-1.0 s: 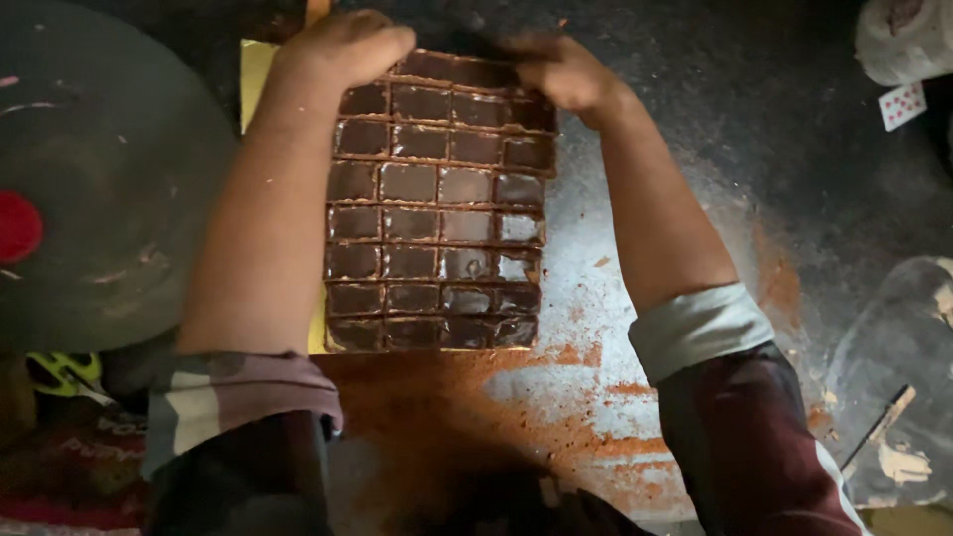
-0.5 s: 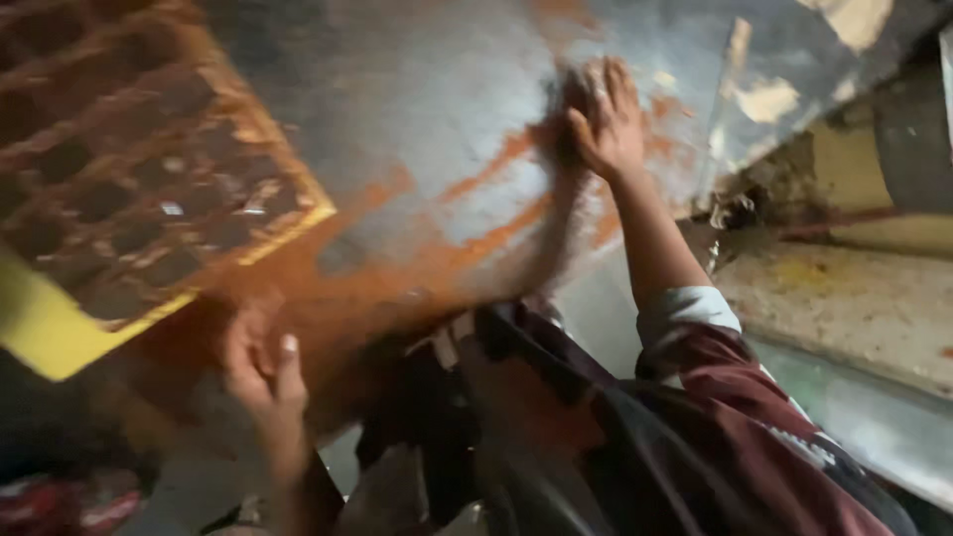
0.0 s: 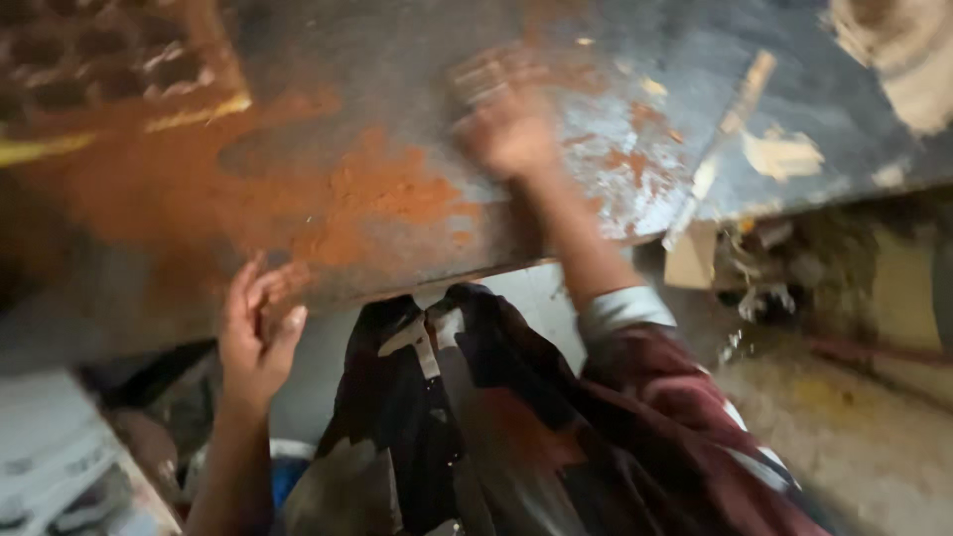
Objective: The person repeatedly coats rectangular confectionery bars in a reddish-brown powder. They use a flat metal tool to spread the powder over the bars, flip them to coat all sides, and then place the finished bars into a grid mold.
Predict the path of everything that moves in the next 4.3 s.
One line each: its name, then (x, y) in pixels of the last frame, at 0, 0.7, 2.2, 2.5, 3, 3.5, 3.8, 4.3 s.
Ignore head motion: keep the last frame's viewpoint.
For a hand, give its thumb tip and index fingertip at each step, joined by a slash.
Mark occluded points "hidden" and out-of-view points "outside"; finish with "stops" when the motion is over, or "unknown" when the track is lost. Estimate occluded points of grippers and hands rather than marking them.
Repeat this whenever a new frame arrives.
chocolate grid slab on gold board: (89, 45) (89, 45) (189, 35) (283, 44) (263, 21) (286, 62) (387, 100) (392, 117)
left hand: (295, 302)/(255, 251) (137, 345)/(109, 325) (74, 108)/(73, 93) (215, 120)/(194, 101) (300, 153)/(286, 137) (380, 204)/(374, 197) (196, 194)/(196, 194) outside
right hand: (465, 127)/(473, 80) (470, 181)/(497, 143) (448, 238)/(488, 210) (320, 244)/(328, 195) (343, 108)/(388, 73) (403, 137)/(436, 80) (505, 177)/(536, 122) (514, 199)/(565, 185)

